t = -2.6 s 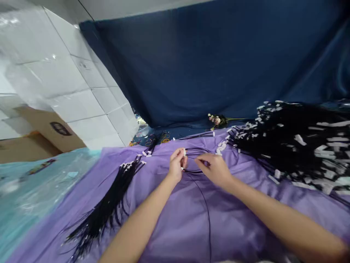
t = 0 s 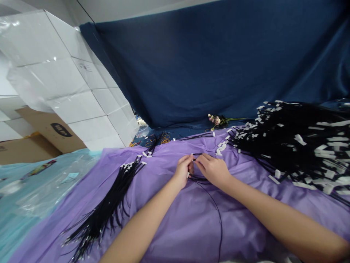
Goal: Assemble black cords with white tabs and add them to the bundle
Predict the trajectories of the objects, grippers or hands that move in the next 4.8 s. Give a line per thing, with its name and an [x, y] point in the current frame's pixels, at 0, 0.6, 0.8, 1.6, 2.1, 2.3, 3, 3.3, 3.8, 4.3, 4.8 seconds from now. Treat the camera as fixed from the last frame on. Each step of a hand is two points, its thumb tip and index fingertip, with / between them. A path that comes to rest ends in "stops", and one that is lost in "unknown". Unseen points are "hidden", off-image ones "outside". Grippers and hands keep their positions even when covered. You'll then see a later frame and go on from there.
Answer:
black cord set with white tabs: [199, 177] [199, 177] [200, 177] [199, 177] [200, 177] [199, 178] [199, 176] [198, 176] [198, 174] [190, 157] [189, 155]
right hand: [198, 161]/[199, 162] [197, 161]/[198, 163] [197, 161]/[198, 163] [197, 161]/[198, 164] [197, 162]/[197, 164] [197, 161]/[197, 164] [196, 160]/[197, 162] [197, 161]/[196, 162] [198, 160]/[198, 162] [194, 170]/[186, 161] [189, 179]/[183, 171]

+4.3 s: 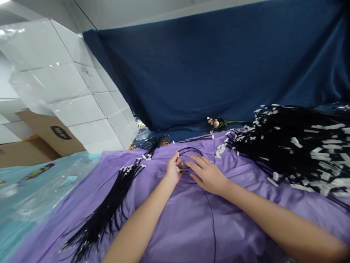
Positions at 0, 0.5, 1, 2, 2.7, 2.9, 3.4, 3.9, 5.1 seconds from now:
black cord set with white tabs: [190, 159] [188, 157] [189, 159] [193, 162] [194, 163] [194, 163] [195, 165] [196, 167] [196, 168]
right hand: [194, 173]/[185, 163] [188, 181]/[183, 173] [199, 161]/[192, 163] [196, 159]/[196, 168] [196, 162]/[198, 171] [196, 161]/[198, 171] [195, 162]/[198, 170] [197, 163]/[201, 170] [198, 163]/[204, 168]

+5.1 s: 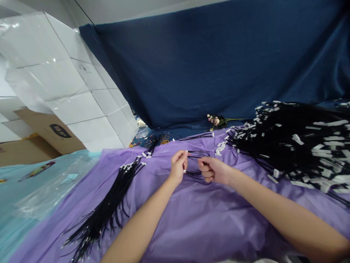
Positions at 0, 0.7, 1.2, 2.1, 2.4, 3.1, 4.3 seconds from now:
black cord set with white tabs: [196, 166] [196, 165] [196, 167] [202, 174] stops
left hand: [187, 152]/[190, 155] [188, 151]/[189, 156] [188, 152]/[191, 156] [192, 155]/[195, 161] [194, 157]/[194, 163] [194, 157]/[197, 154] [195, 159]/[191, 154]
right hand: [198, 160]/[204, 165] [196, 164]/[201, 169] [199, 164]/[204, 166] [196, 160]/[194, 168] stops

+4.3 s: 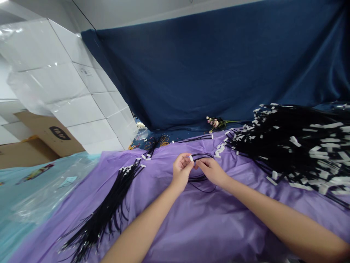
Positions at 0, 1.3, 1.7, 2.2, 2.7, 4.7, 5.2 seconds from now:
black cord set with white tabs: [201, 175] [203, 176] [198, 157] [195, 155] [188, 163] hidden hidden
left hand: [195, 161]/[191, 156] [195, 162]/[191, 157] [180, 155]/[176, 151] [172, 152]/[169, 149] [161, 149]/[157, 145] [141, 159]/[130, 163] [141, 159]/[130, 164]
right hand: [197, 162]/[196, 170] [195, 163]/[194, 171] [200, 162]/[198, 150] [194, 166]/[195, 168] [194, 163]/[195, 172] unknown

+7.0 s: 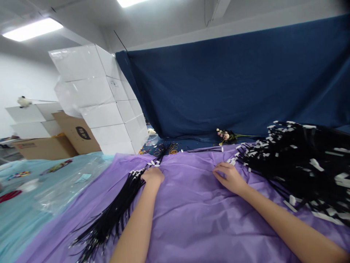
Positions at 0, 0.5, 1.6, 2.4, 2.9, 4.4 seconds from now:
black cord set with white tab: hidden hidden [168, 198] [169, 195] [169, 193] [175, 179]
right hand: [216, 172]/[213, 173] [216, 172]/[213, 173] [205, 189]/[204, 175] [205, 183]/[203, 183] [204, 178]/[203, 178] [194, 187]/[196, 194]

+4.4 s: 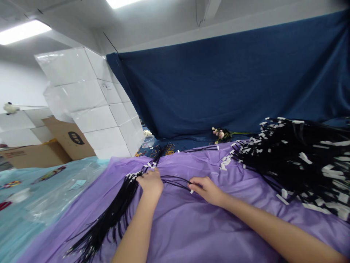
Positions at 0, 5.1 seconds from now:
black cord set with white tab: [171, 180] [162, 178]
right hand: [190, 187]/[193, 193] [194, 179]/[191, 188]

